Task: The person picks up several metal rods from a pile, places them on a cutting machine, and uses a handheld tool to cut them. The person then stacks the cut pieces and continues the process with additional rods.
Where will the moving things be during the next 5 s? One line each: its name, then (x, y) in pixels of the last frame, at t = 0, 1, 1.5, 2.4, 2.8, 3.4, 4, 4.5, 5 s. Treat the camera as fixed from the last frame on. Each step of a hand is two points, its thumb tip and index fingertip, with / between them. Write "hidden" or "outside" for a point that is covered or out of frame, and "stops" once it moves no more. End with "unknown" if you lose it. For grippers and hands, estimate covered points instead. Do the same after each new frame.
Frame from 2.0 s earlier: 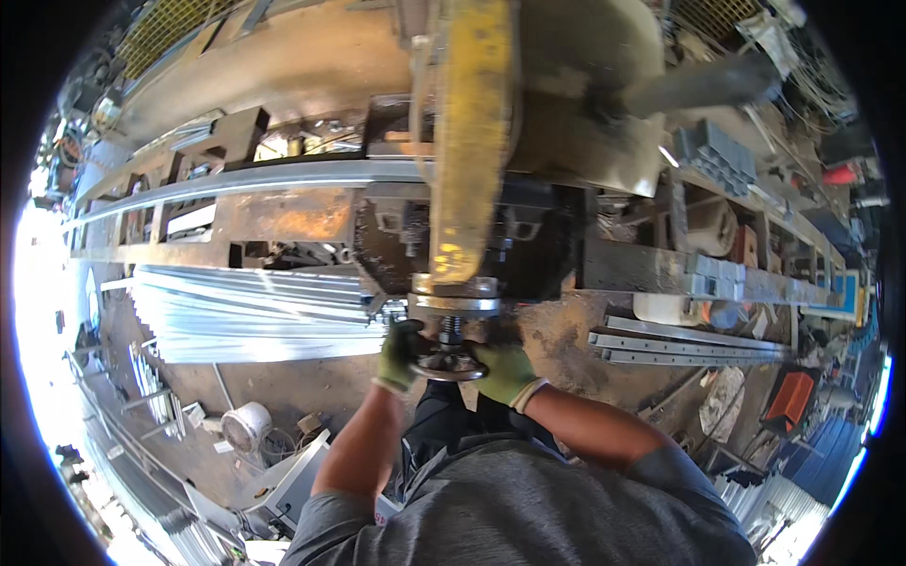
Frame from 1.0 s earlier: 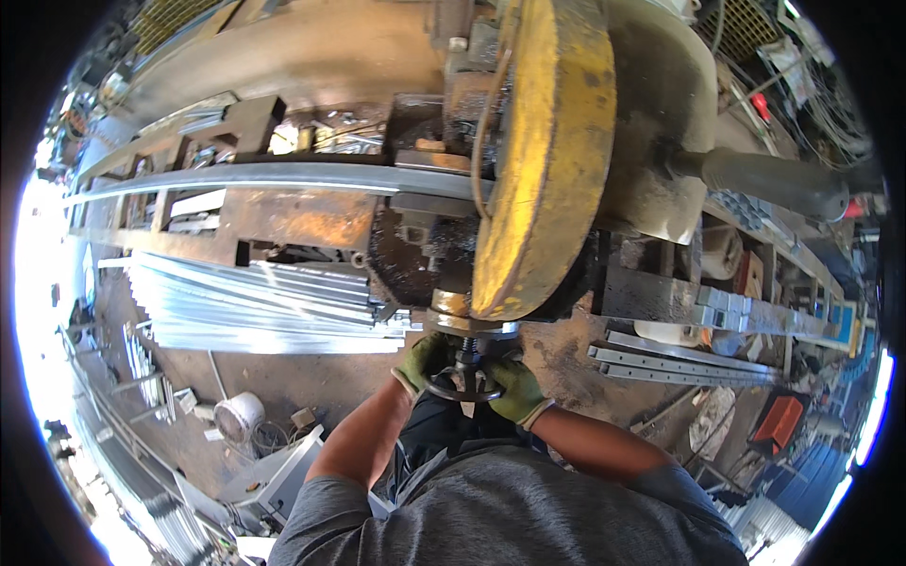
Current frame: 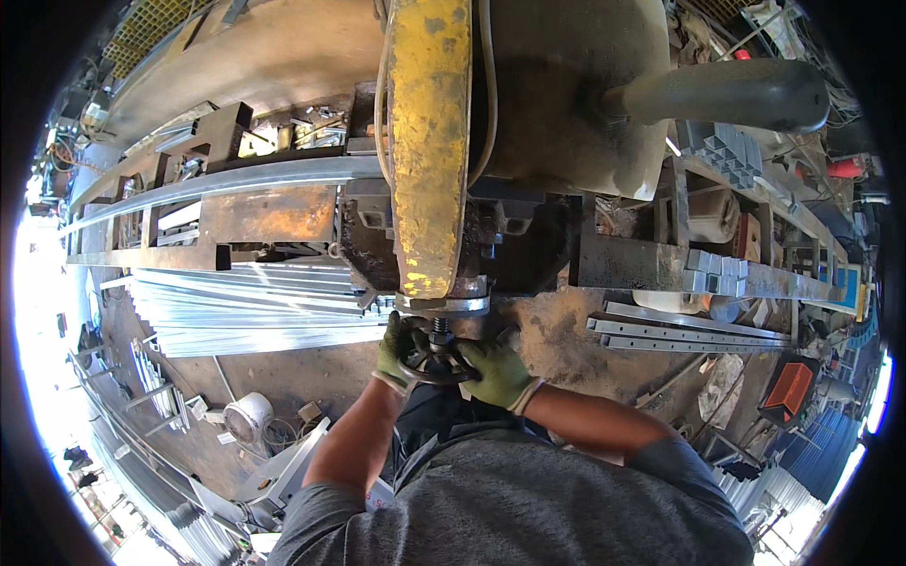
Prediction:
long galvanized square tube: (226, 181) (226, 181) (204, 186) stops
left hand: (390, 314)/(423, 321) (313, 265)/(290, 248) (308, 184)/(283, 148) (318, 298)/(333, 289) (379, 318)/(412, 342) (410, 336)/(422, 351) (428, 343)/(432, 341) (391, 313)/(414, 332) (401, 320)/(422, 331)

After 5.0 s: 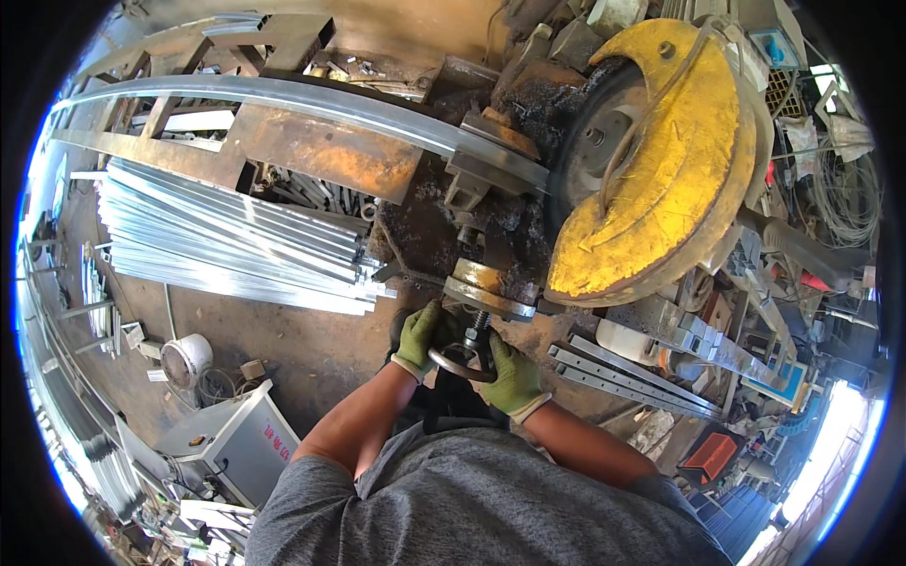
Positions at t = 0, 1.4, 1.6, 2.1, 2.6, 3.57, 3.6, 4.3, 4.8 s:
long galvanized square tube: (241, 88) (259, 90) (265, 79) (230, 89) (230, 89) (230, 89) (230, 89) (211, 88) (210, 2)
left hand: (432, 301)/(449, 318) (388, 145)/(386, 97) (398, 134)/(395, 87) (394, 246)/(400, 205) (468, 361)/(460, 347) (377, 175)/(368, 126) (389, 157)/(384, 105) (262, 95)/(271, 72) (256, 217)/(246, 180)
right hand: (484, 364)/(489, 330) (481, 361)/(477, 344) (484, 353)/(481, 335) (480, 365)/(477, 350) (488, 372)/(483, 355) (487, 387)/(492, 363) (487, 386)/(492, 362) (490, 378)/(495, 359) (497, 390)/(498, 371)

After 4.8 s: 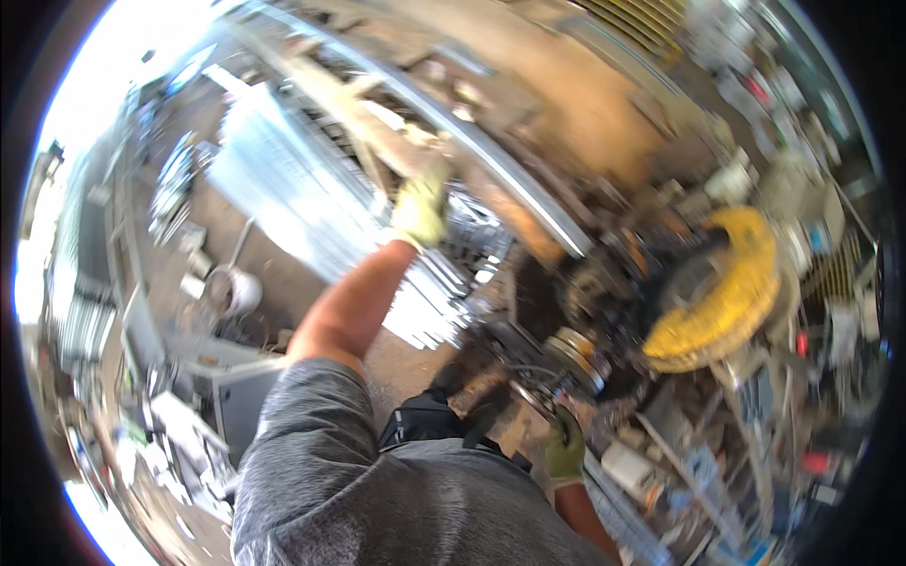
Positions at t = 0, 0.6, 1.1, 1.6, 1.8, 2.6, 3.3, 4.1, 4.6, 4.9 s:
left hand: (433, 207)/(440, 176) (362, 514)/(358, 509) (258, 373)/(260, 366) (208, 328)/(210, 325) (191, 334)/(192, 332) (128, 190)/(131, 193) (109, 191)/(112, 193) (148, 75)/(150, 78) (156, 62)/(157, 65) (169, 59)/(170, 63)
right hand: (553, 421)/(557, 408) (573, 429)/(583, 411) (426, 375)/(436, 367) (387, 301)/(401, 299) (350, 263)/(367, 260) (227, 155)/(238, 154) (184, 106)/(191, 107) (210, 78)/(215, 81) (208, 34)/(211, 36) (207, 55)/(211, 54)

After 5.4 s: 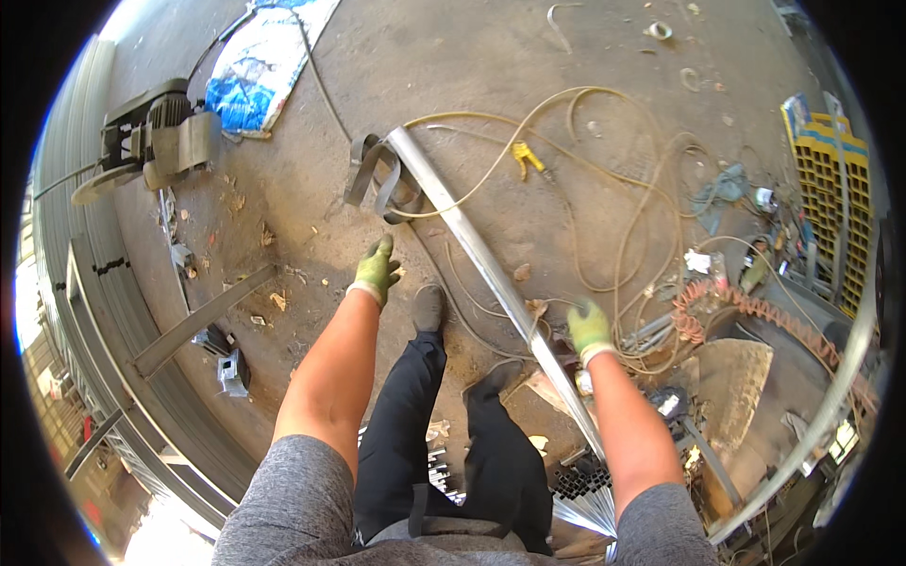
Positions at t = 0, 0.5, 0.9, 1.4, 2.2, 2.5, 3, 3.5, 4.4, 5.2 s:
dark grey looped strap: (375, 175) (370, 162) (399, 118) (449, 79) (449, 79) (449, 79) hidden hidden hidden hidden
yellow air blow gun with hose: (525, 157) (525, 157) (525, 149) (535, 190) (591, 368) (811, 375) outside outside outside outside
left hand: (387, 233)/(385, 238) (392, 172)/(391, 174) (387, 109)/(390, 84) (435, 202)/(419, 176) (627, 408)/(622, 400) outside/(764, 545) outside outside outside outside
right hand: (571, 308)/(579, 301) (549, 249)/(558, 238) (556, 242)/(564, 234) (560, 297)/(560, 295) (632, 540)/(649, 522) (657, 564)/(677, 540) outside outside outside outside

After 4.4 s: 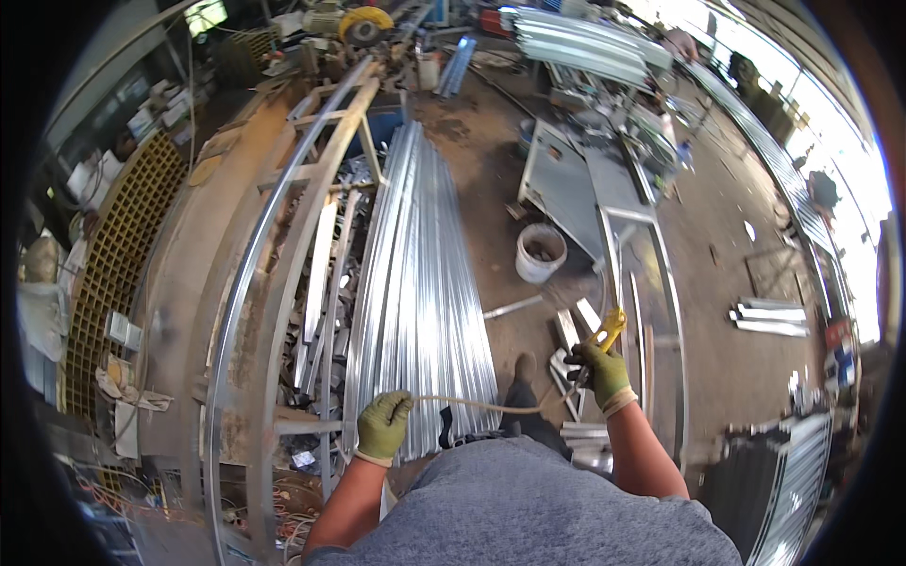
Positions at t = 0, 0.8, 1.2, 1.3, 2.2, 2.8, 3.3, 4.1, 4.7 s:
yellow air blow gun with hose: (607, 333) (560, 99) (510, 40) (491, 29) (418, 22) (413, 21) (401, 21) (384, 20) (377, 23)
left hand: (409, 404)/(405, 397) (478, 195)/(477, 198) (417, 148)/(414, 147) (394, 128)/(391, 124) (370, 106)/(350, 95) stops
right hand: (585, 341)/(579, 343) (558, 108)/(547, 108) (513, 50)/(509, 55) (493, 39)/(489, 45) (421, 31)/(425, 33) (417, 32)/(422, 32) (408, 28)/(410, 30) (393, 27)/(395, 28) (385, 28)/(386, 28)

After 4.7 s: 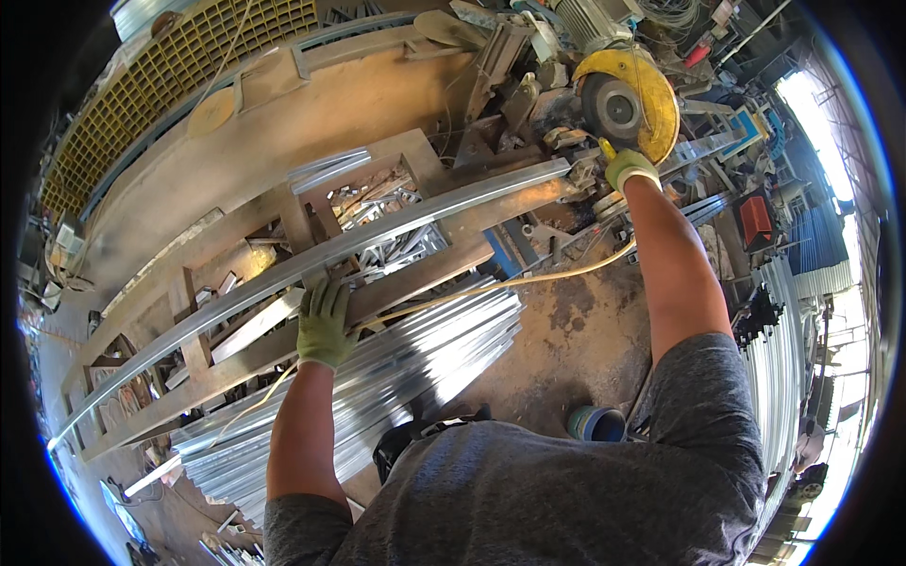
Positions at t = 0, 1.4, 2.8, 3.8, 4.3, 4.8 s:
yellow air blow gun with hose: (607, 150) (611, 132) (625, 146) (565, 134) (607, 135) (623, 152)
right hand: (616, 166)/(620, 163) (613, 154)/(616, 155) (614, 163)/(615, 171) (576, 148)/(574, 134) (611, 148)/(615, 149) (633, 168)/(635, 167)

